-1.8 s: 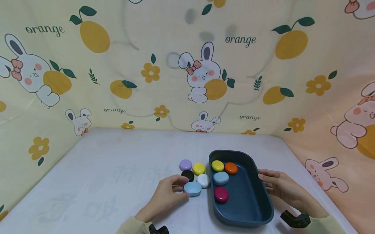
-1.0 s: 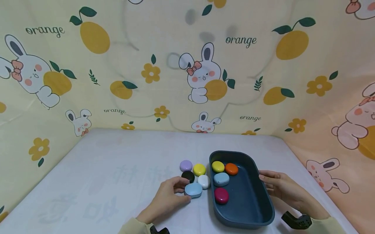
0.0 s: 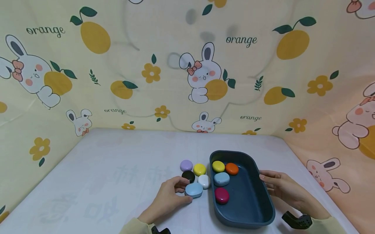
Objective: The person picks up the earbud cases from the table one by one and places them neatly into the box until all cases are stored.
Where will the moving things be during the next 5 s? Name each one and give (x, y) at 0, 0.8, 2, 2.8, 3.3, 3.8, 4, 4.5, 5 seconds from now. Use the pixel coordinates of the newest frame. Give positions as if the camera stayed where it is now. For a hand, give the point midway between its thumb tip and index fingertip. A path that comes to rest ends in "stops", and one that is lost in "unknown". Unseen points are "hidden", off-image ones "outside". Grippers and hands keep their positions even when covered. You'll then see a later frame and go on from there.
light blue oval earbud case: (194, 190) (194, 190) (194, 189) (193, 186) (192, 181) (197, 171) (205, 167) (215, 163) (222, 163)
left hand: (195, 190) (195, 190) (196, 189) (195, 187) (193, 183) (199, 170) (206, 167) (217, 162) (224, 163)

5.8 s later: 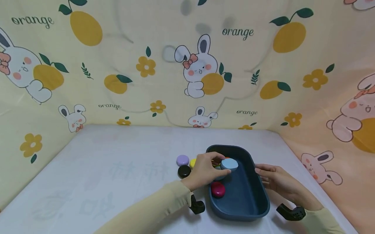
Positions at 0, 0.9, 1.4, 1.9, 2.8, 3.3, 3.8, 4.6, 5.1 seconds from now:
light blue oval earbud case: (229, 165) (234, 164) (233, 177) stops
left hand: (231, 165) (235, 165) (229, 154) (199, 150) (183, 154) (183, 154) (185, 154) (186, 155) (186, 157)

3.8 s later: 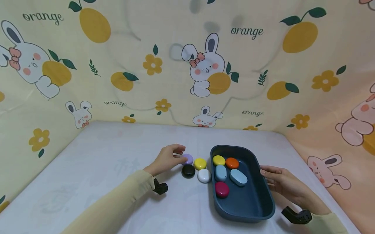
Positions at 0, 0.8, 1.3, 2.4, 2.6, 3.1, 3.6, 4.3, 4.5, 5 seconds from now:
round lavender earbud case: (187, 159) (187, 159) (187, 159) (187, 160) (187, 160) (187, 160) (185, 159) (188, 155) (195, 155) (222, 164)
left hand: (189, 154) (190, 154) (191, 156) (191, 159) (192, 159) (191, 159) (190, 159) (193, 155) (200, 155) (227, 164)

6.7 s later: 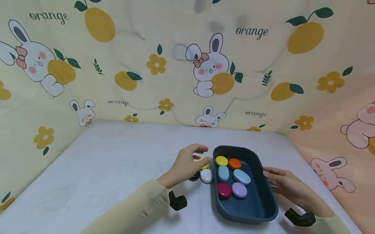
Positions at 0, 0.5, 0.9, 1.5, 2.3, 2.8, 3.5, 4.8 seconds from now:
left hand: (213, 154) (199, 165) (196, 167) (194, 169) (195, 171) (195, 172) (196, 173) (197, 175)

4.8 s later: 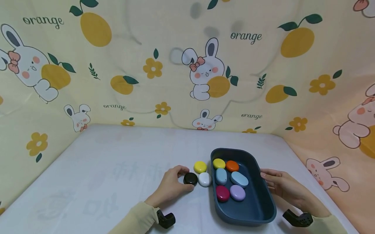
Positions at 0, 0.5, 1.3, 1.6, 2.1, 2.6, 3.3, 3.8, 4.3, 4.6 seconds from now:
round black earbud case: (190, 179) (191, 178) (194, 170) (204, 163) (221, 161) (226, 163) (228, 167) stops
left hand: (195, 178) (195, 176) (199, 170) (209, 164) (225, 161) (231, 163) (218, 147) (206, 159) (205, 170) (206, 174)

